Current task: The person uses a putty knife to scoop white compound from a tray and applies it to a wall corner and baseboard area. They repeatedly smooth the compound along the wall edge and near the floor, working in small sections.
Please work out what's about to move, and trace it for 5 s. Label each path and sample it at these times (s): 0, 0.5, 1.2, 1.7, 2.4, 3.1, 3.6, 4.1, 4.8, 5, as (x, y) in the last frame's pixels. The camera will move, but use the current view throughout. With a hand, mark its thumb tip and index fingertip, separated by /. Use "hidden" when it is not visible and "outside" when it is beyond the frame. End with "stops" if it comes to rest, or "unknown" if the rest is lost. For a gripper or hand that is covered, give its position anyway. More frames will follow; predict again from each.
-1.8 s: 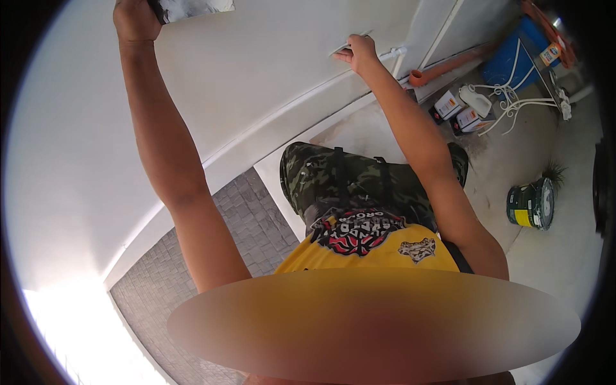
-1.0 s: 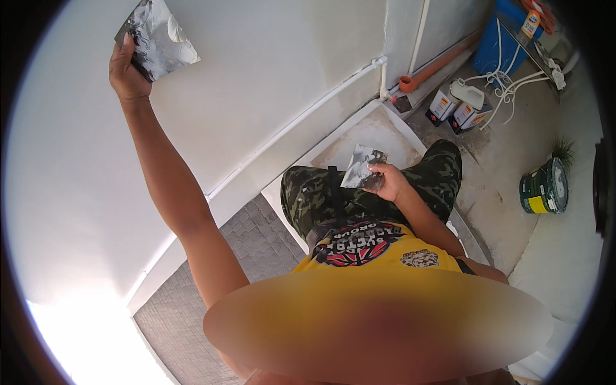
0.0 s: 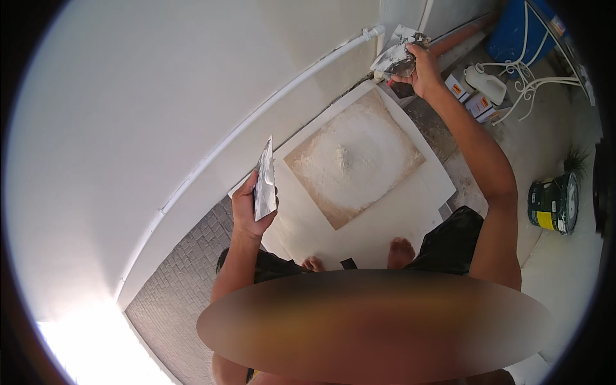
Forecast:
wide metal putty scraper: (266, 183) (280, 222) (286, 225) (280, 218) (256, 176) (232, 194) (264, 178) (273, 175) hidden hidden
small metal putty scraper: (398, 54) (369, 26) (369, 33) (356, 60) (299, 188) outside hidden hidden hidden hidden
left hand: (249, 164)/(263, 163) (257, 199)/(279, 191) (262, 202)/(284, 194) (259, 200)/(279, 186) (230, 170)/(242, 159) (203, 183)/(219, 171) (233, 166)/(253, 153) (235, 159)/(257, 146) unknown
right hand: (405, 45)/(397, 47) (373, 10)/(371, 11) (372, 15)/(370, 17) unknown

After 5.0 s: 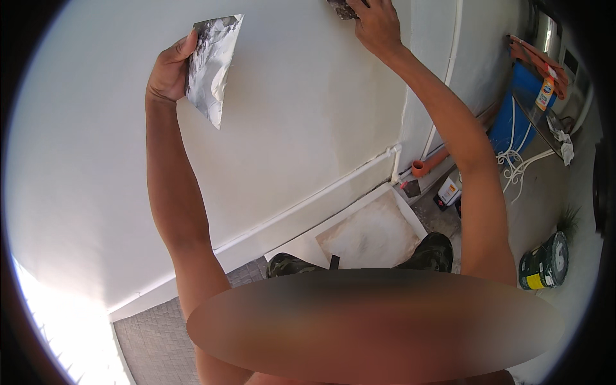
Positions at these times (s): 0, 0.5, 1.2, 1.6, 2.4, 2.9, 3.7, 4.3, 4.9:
wide metal putty scraper: (213, 65) (208, 70) (202, 70) (203, 70) (216, 67) (216, 64) (211, 68) (203, 74) (199, 72)
small metal putty scraper: (345, 8) hidden hidden (385, 57) outside outside (395, 48) (395, 87) (397, 128)
left hand: (188, 33)/(214, 37) (185, 35)/(210, 36) (181, 36)/(206, 37) (182, 35)/(207, 37) (191, 31)/(215, 38) (189, 29)/(212, 38) (181, 36)/(201, 38) (179, 36)/(198, 38) (173, 36)/(194, 37)
right hand: (361, 10)/outside outside outside (404, 56)/(382, 38) outside outside outside (409, 94)/(393, 75) (366, 15)/outside

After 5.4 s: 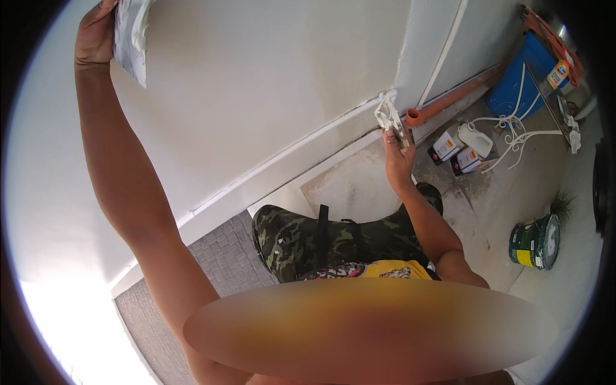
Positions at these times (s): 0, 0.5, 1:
wide metal putty scraper: (133, 37) (206, 128) (255, 181)
small metal putty scraper: (391, 118) (405, 113) (330, 183)
right hand: (387, 124)/(384, 111) (400, 110)/(404, 98) (334, 179)/(332, 177)

